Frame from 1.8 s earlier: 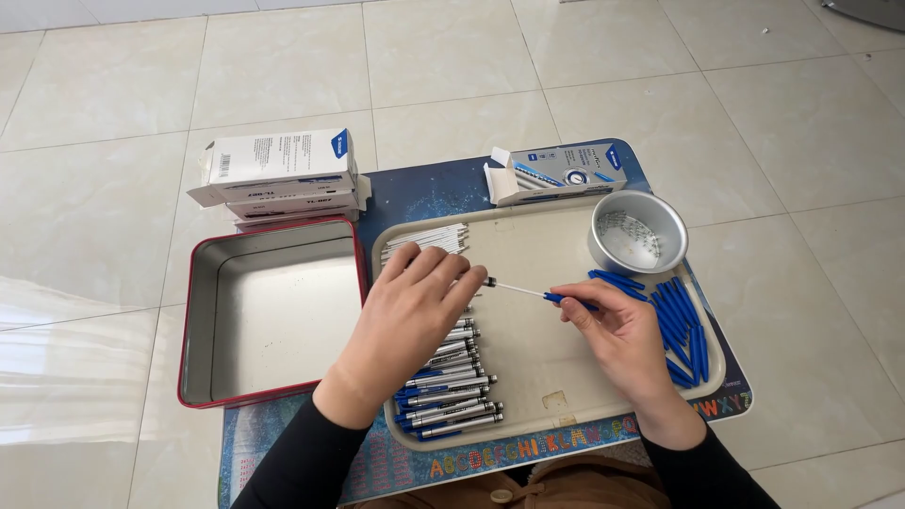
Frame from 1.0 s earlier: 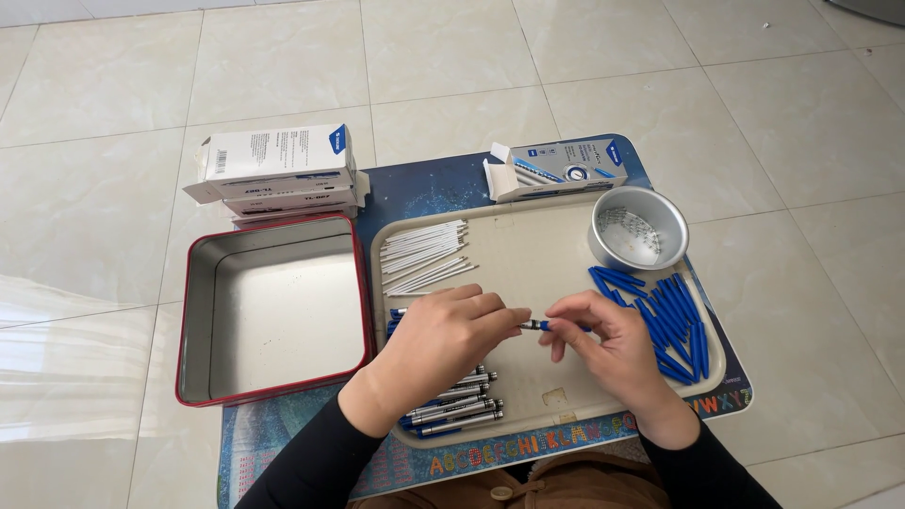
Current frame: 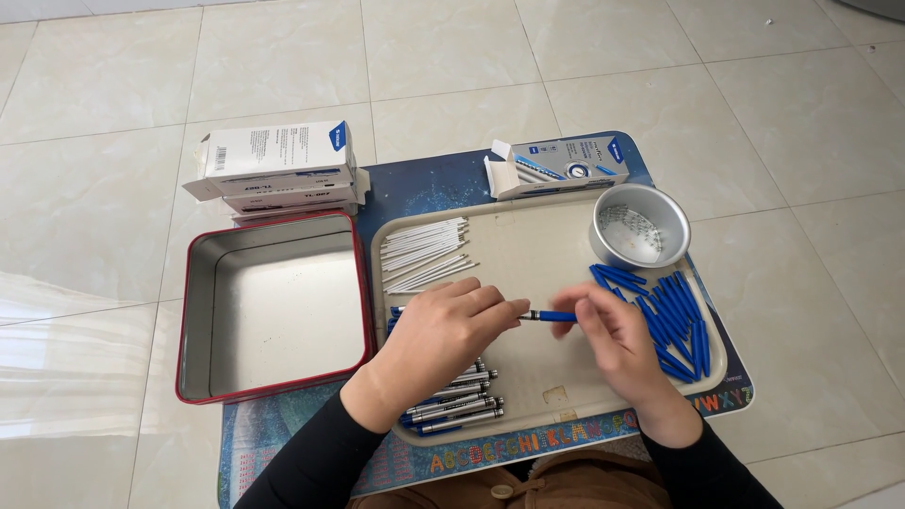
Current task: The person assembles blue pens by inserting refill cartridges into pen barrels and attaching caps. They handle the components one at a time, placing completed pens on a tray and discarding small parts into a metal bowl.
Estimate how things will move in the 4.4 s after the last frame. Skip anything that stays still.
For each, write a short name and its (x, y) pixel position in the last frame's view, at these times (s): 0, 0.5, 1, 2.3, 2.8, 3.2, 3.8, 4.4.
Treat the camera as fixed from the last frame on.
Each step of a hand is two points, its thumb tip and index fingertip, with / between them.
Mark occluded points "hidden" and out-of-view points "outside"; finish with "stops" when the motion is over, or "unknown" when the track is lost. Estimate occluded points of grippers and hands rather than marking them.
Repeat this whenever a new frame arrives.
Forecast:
white pen barrel with blue clip: (499, 314) (502, 317) (499, 318) (504, 328) (344, 276) (313, 279) (466, 352) (484, 221)
blue pen tip cap: (563, 317) (563, 322) (562, 319) (557, 343) (434, 317) (416, 315) hidden hidden
left hand: (517, 312)/(518, 311) (515, 317)/(517, 315) (515, 317)/(516, 315) (541, 349)/(505, 322) (292, 249)/(372, 318) (255, 252)/(366, 317) (438, 317)/(511, 341) (288, 274)/(357, 198)
right hand: (576, 302)/(548, 306) (562, 310)/(536, 324) (551, 317)/(535, 316) (547, 327)/(544, 367) (523, 342)/(489, 347) (520, 339)/(496, 356) (505, 355)/(498, 365) (535, 222)/(537, 216)

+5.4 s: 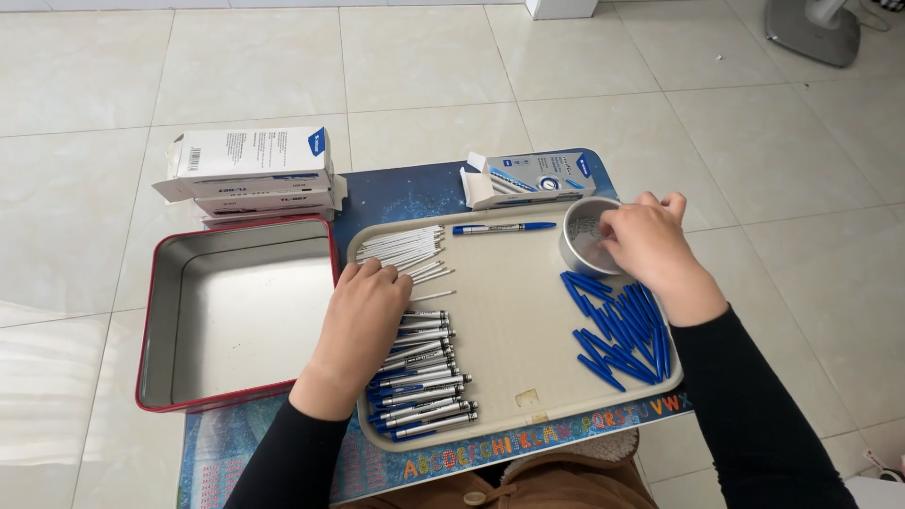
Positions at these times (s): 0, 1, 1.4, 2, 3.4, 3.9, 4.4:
white ink refill: (420, 297) (446, 275) (485, 372) (484, 379) (492, 392) (484, 377) hidden
blue pen tip cap: hidden hidden hidden hidden (576, 357) (540, 376) hidden
small metal spring: hidden hidden (535, 369) (519, 375) (513, 389) (505, 374) hidden
left hand: (399, 303)/(399, 295) (401, 282)/(413, 292) (436, 381)/(466, 362) (440, 389)/(468, 373) (459, 397)/(478, 389) (447, 383)/(469, 372) (501, 397)/(515, 372)
right hand: (607, 244)/(606, 240) (619, 255)/(610, 245) (540, 376)/(534, 368) (531, 385)/(526, 374) (585, 374)/(589, 368) (553, 386)/(554, 379) (521, 388)/(511, 372)

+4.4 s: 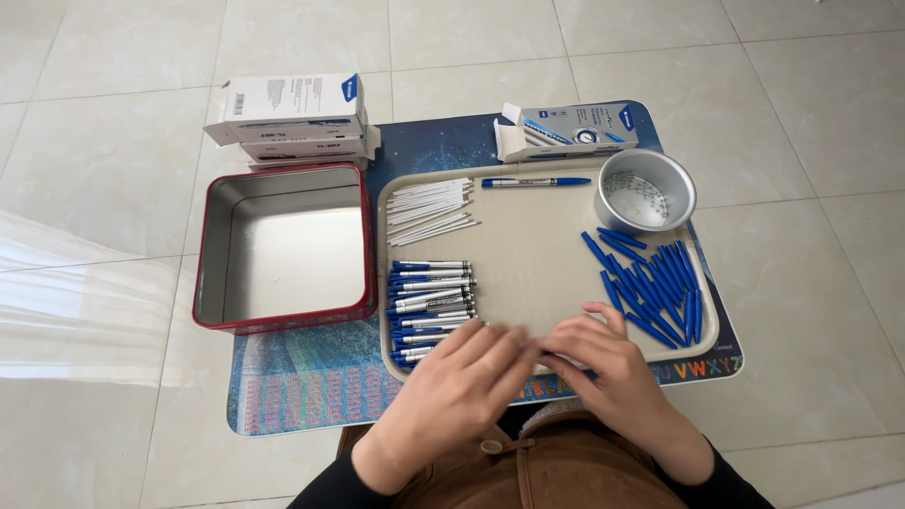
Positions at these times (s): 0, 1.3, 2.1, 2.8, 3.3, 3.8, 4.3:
blue pen tip cap: hidden (550, 313) (544, 322) (549, 344) (549, 353) stops
white pen barrel with blue clip: hidden (442, 305) (451, 317) (480, 343) (480, 360) (482, 350) (484, 354)
left hand: (519, 367)/(536, 344) (383, 329)/(420, 307) (412, 334)/(437, 315) (474, 341)/(479, 337) (494, 366)/(483, 353) (491, 355)/(482, 342) (492, 359)/(486, 346)
right hand: (544, 361)/(534, 345) (552, 324)/(546, 309) (552, 335)/(542, 319) (554, 351)/(546, 338) (558, 358)/(546, 352) (542, 379)/(536, 324) (544, 374)/(538, 349)

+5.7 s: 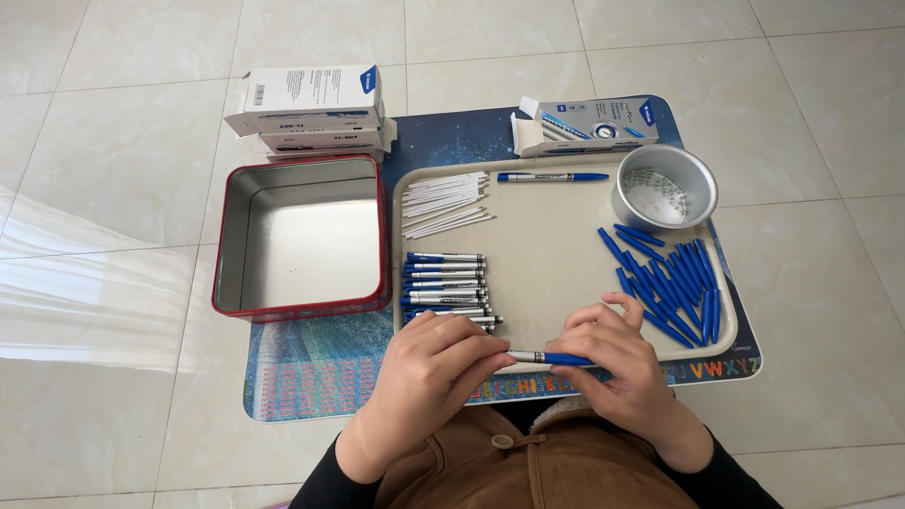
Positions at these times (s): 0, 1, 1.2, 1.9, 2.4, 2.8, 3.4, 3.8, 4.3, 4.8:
blue pen tip cap: (570, 359) (558, 352) (557, 355) (460, 369) (453, 370) (505, 296) (561, 215) (589, 175) stops
white pen barrel with blue clip: (503, 355) (493, 353) (495, 357) (391, 309) (373, 336) (465, 378) (526, 183) (534, 180) stops
left hand: (508, 356)/(502, 345) (511, 358)/(496, 351) (515, 359)/(490, 360) (318, 289)/(394, 306) (326, 305)/(389, 292) (416, 386)/(496, 399) (383, 335)/(409, 279) (438, 257)/(444, 247) (435, 232)/(439, 230) (439, 234)/(438, 235)
right hand: (550, 369)/(547, 359) (546, 356)/(539, 349) (542, 360)/(544, 363) (559, 361)/(545, 345) (554, 360)/(540, 353) (509, 352)/(504, 364) (592, 189)/(586, 205) (626, 167)/(626, 162) (637, 199)/(631, 194) (629, 204)/(627, 198)

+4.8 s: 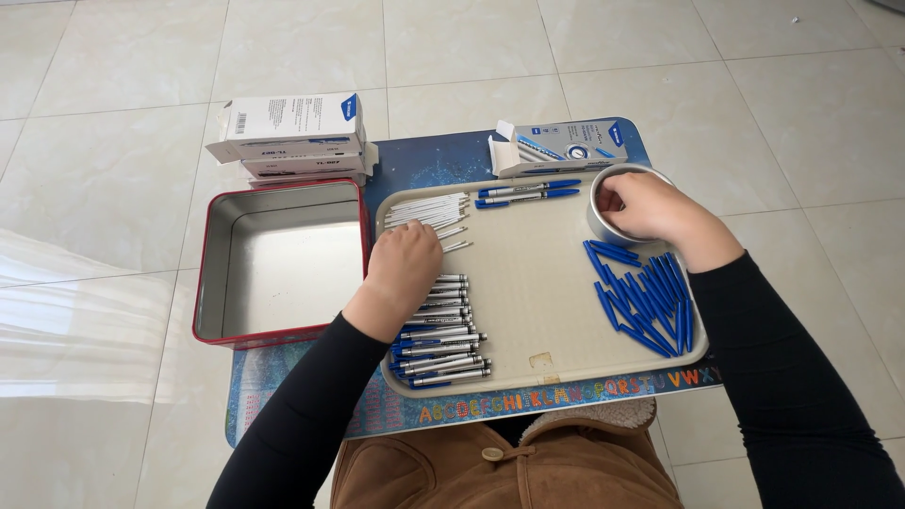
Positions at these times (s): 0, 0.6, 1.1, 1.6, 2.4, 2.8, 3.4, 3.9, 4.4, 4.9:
white ink refill: hidden (432, 235) (451, 267) (519, 329) (532, 338) (507, 337) (494, 324) stops
blue pen tip cap: hidden hidden hidden hidden hidden (608, 302) (553, 312) (552, 327) (538, 329) (562, 321)
small metal spring: hidden hidden hidden (587, 307) (564, 329) (532, 326) (519, 321) (512, 321) (501, 323) (523, 321)
left hand: (421, 250)/(421, 251) (424, 251)/(415, 231) (435, 290)/(439, 286) (494, 347)/(501, 340) (517, 347)/(517, 343) (491, 349)/(494, 352) (475, 330)/(478, 325) (463, 320)/(468, 323) (455, 321)/(473, 318) (474, 323)/(477, 321)
right hand: (601, 216)/(600, 211) (596, 218)/(597, 211) (615, 214)/(620, 209) (596, 311)/(599, 307) (581, 333)/(584, 332) (604, 303)/(618, 305) (558, 325)/(558, 319) (559, 337)/(558, 328) (548, 338)/(539, 329) (564, 329)/(556, 316)

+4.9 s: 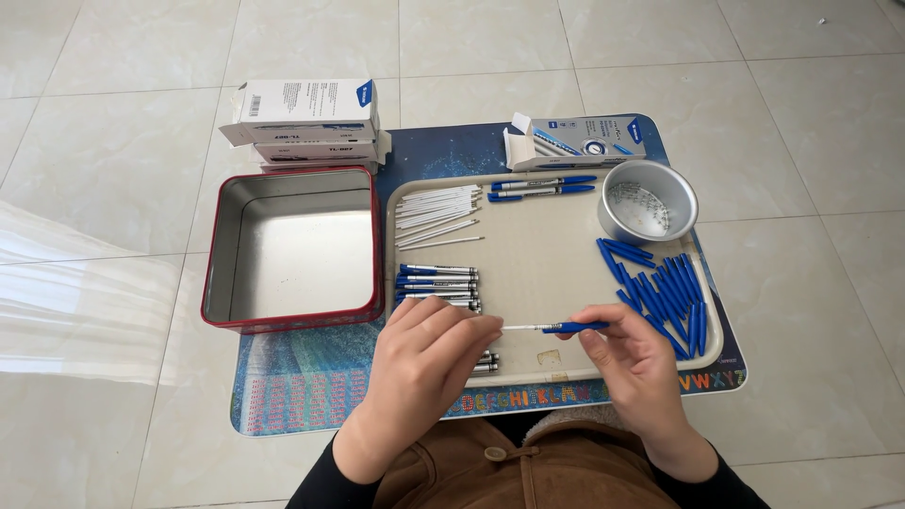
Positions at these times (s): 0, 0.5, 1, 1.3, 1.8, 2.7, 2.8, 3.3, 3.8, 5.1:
white ink refill: (511, 328) (512, 322) (523, 341) hidden hidden (533, 319) (536, 316) (535, 321) hidden hidden
blue pen tip cap: (578, 327) (589, 321) (558, 342) (564, 372) (570, 355) (580, 326) (581, 322) (577, 327) (570, 343) (579, 344)
white pen barrel with blue clip: hidden hidden hidden hidden hidden (455, 265) (466, 273) (472, 314) (502, 336) (511, 343)
left hand: (491, 327)/(493, 325) (491, 321)/(493, 319) (514, 339)/(518, 337) (536, 366)/(554, 356) (552, 367)/(561, 345) (447, 263)/(443, 267) (457, 276)/(455, 276) (452, 312)/(459, 316) (493, 339)/(495, 335) (507, 347)/(505, 339)
right hand: (580, 335)/(572, 321) (595, 330)/(590, 313) (560, 356)/(557, 341) (543, 372)/(541, 365) (558, 361)/(539, 327) (566, 339)/(565, 317) (570, 336)/(569, 313) (564, 340)/(562, 318) (553, 354)/(553, 336) (570, 354)/(567, 343)

